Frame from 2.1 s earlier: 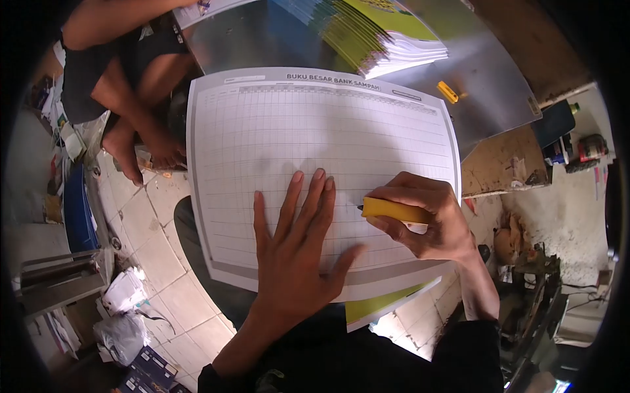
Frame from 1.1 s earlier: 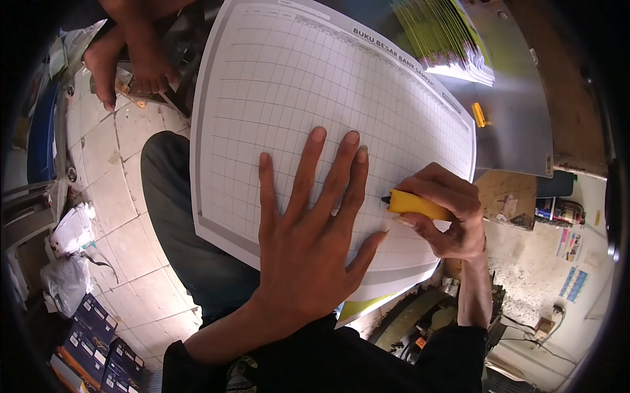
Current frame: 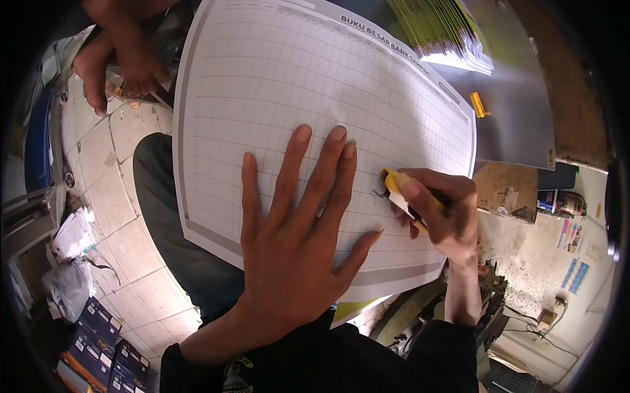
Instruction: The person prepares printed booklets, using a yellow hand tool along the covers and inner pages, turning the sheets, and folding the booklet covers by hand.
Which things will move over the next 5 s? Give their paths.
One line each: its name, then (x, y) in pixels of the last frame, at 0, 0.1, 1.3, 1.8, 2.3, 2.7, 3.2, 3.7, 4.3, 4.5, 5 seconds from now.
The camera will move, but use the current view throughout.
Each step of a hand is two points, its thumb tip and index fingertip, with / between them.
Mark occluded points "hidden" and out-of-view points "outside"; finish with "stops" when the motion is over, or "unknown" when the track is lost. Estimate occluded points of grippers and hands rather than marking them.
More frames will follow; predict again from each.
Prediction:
yellow stapler: (406, 196) (419, 181) (413, 208) (405, 211) (410, 212) (401, 223) (380, 249) (452, 183) (436, 265) (453, 279) (447, 271)
green and blue booklet: (337, 152) (338, 152) (334, 147) (336, 154) (337, 152) (336, 152) (346, 149) (375, 157) (389, 166) (406, 184) (538, 240)
green and blue booklet: (352, 309) (352, 309) (352, 309) (352, 309) (352, 309) (352, 309) (352, 309) (352, 309) (352, 309) (379, 307) (376, 242)
left hand: (359, 235)/(348, 158) (358, 235)/(346, 158) (363, 237)/(347, 161) (362, 236)/(349, 158) (362, 236)/(348, 156) (364, 246)/(348, 158) (364, 257)/(350, 157) (358, 319)/(386, 245) (343, 289)/(381, 245) (353, 296)/(393, 250) (523, 306)/(560, 242)
right hand: (399, 184)/(392, 182) (422, 155)/(403, 165) (399, 219)/(391, 185) (394, 218)/(391, 188) (385, 225)/(395, 195) (383, 239)/(385, 204) (376, 238)/(376, 230) (439, 184)/(427, 174) (430, 266)/(421, 263) (435, 288)/(440, 275) (428, 271)/(430, 255)

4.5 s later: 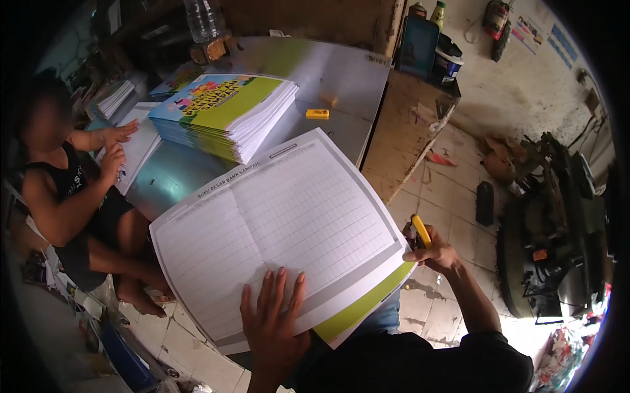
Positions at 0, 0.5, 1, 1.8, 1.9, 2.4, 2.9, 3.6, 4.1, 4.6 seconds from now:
yellow stapler: (420, 234) (395, 239) (387, 238) (458, 63) (452, 62) (454, 62) (438, 73) (277, 219) (274, 223) (268, 201)
green and blue booklet: (268, 246) (291, 206) (168, 127) (281, 244) (282, 243) (280, 242) (266, 251) (254, 262) (252, 262) (249, 262)
green and blue booklet: (359, 309) (309, 276) (294, 241) hidden hidden hidden hidden (211, 196) stops
left hand: (307, 316)/(297, 278) (220, 281)/(220, 240) (99, 22)/(108, 7) (241, 185)/(226, 168) (256, 211)/(243, 190) (263, 227)/(250, 205) (259, 244)/(219, 214) (267, 257)/(231, 224) unknown
right hand: (405, 257)/(411, 242) (363, 260)/(374, 243) (360, 261)/(375, 247) (440, 58)/(449, 70) (432, 59)/(442, 69) (434, 57)/(445, 65) (421, 74)/(424, 74) (285, 227)/(261, 215) (286, 230)/(257, 223) (259, 212)/(264, 208)

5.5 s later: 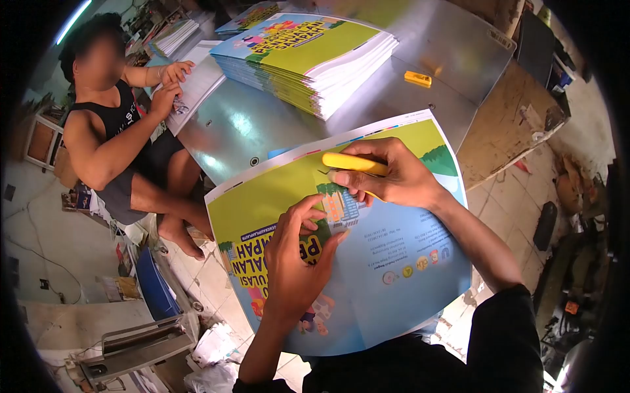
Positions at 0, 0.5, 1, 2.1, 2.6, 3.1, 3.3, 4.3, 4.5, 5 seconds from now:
yellow stapler: (355, 166) (355, 164) (350, 166) (340, 174) (315, 191) (331, 190) (339, 186) (334, 273) (334, 273) (348, 240)
green and blue booklet: (340, 236) (341, 235) (336, 241) (331, 251) (283, 256) (316, 239) (313, 234) (282, 249) (282, 249) (287, 248)
left hand: (343, 235)/(320, 197) (323, 231)/(317, 195) (321, 221)/(319, 206) (214, 291)/(206, 284) (224, 272)/(225, 258) outside/(141, 319) (276, 347)/(243, 279) (321, 291)/(273, 248) stops
right hand: (337, 181)/(336, 172) (336, 180)/(335, 173) (336, 179)/(334, 173) (335, 180)/(334, 174) (309, 189)/(318, 169) (327, 187)/(332, 174) (340, 193)/(340, 169) (349, 275)/(315, 260) (344, 277)/(318, 259) (348, 257)/(339, 234)

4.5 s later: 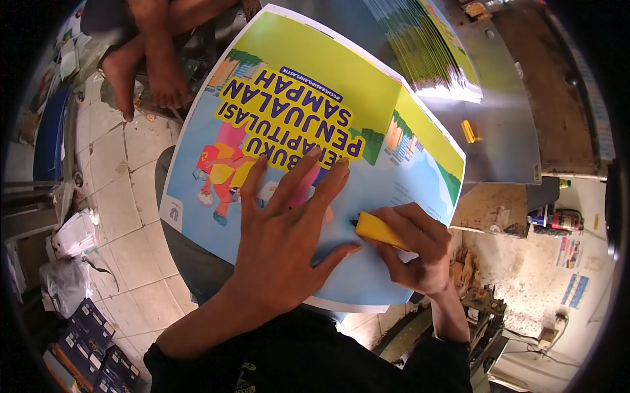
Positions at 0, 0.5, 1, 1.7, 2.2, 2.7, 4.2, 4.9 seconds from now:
yellow stapler: (382, 232) (416, 209) (451, 175) (481, 173) (512, 174) stops
green and blue booklet: (342, 172) (351, 175) (353, 180) (369, 182) (372, 188) (359, 178) outside (442, 25)
left hand: (347, 244)/(344, 165) (351, 247)/(345, 160) (359, 220)/(403, 182) (324, 316)/(360, 259) (332, 318)/(371, 262) (326, 314)/(368, 262) (327, 236)/(322, 171) (333, 241)/(308, 201)
right hand: (377, 240)/(380, 209) (398, 223)/(392, 195) (417, 172)/(407, 151) (437, 167)/(425, 146) (455, 135)/(460, 117) (410, 84)/(424, 52) (527, 83)/(552, 76) (444, 60)/(479, 77)

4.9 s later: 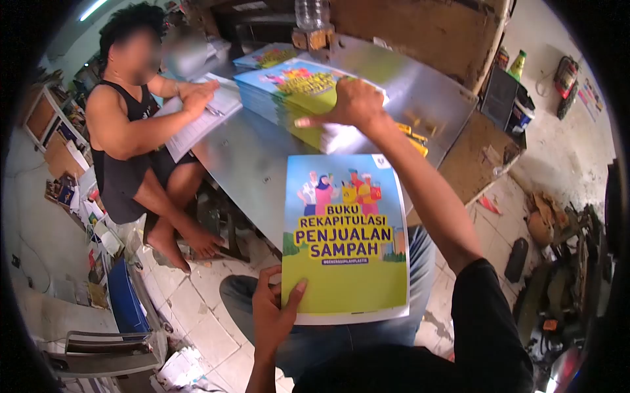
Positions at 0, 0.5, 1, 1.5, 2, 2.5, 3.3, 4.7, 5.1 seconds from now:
green and blue booklet: (345, 239) (345, 238) (348, 237) (349, 224) (334, 216) (310, 230) (329, 241) (340, 223) (341, 224)
left hand: (303, 282)/(285, 268) (381, 329)/(371, 271) (388, 323)/(386, 262) (397, 290)/(355, 205) (387, 281)/(342, 210) (173, 264)/(170, 251) (421, 315)/(408, 262) (390, 298)/(380, 294) (393, 300)/(382, 297)
right hand: (303, 127)/(346, 98) (404, 154)/(413, 163) (405, 223)/(408, 234) (396, 262)/(389, 241) (386, 271)/(372, 246) (446, 205)/(443, 205) (431, 217)/(430, 215) (511, 102)/(523, 82) (514, 103)/(528, 84)

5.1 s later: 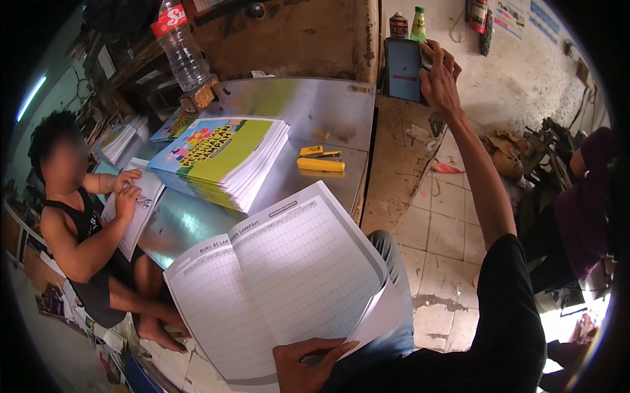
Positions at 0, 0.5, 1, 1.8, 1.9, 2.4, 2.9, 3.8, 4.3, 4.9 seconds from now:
green and blue booklet: (271, 288) (268, 295) (267, 307) (269, 308) (269, 302) (279, 292) (282, 282) (277, 282) stops
left hand: (350, 341)/(340, 340) (344, 346)/(332, 349) (259, 390)/(244, 364) (272, 332)/(257, 307) (290, 323)/(269, 293) (297, 313)/(271, 283) (303, 300)/(276, 272) (302, 296)/(275, 270) unknown
right hand: (423, 69)/(430, 40) (423, 70)/(426, 43) (345, 180)/(330, 165) (320, 224)/(310, 179) (359, 155)/(366, 113) (424, 70)/(432, 38) (421, 73)/(428, 39) stops

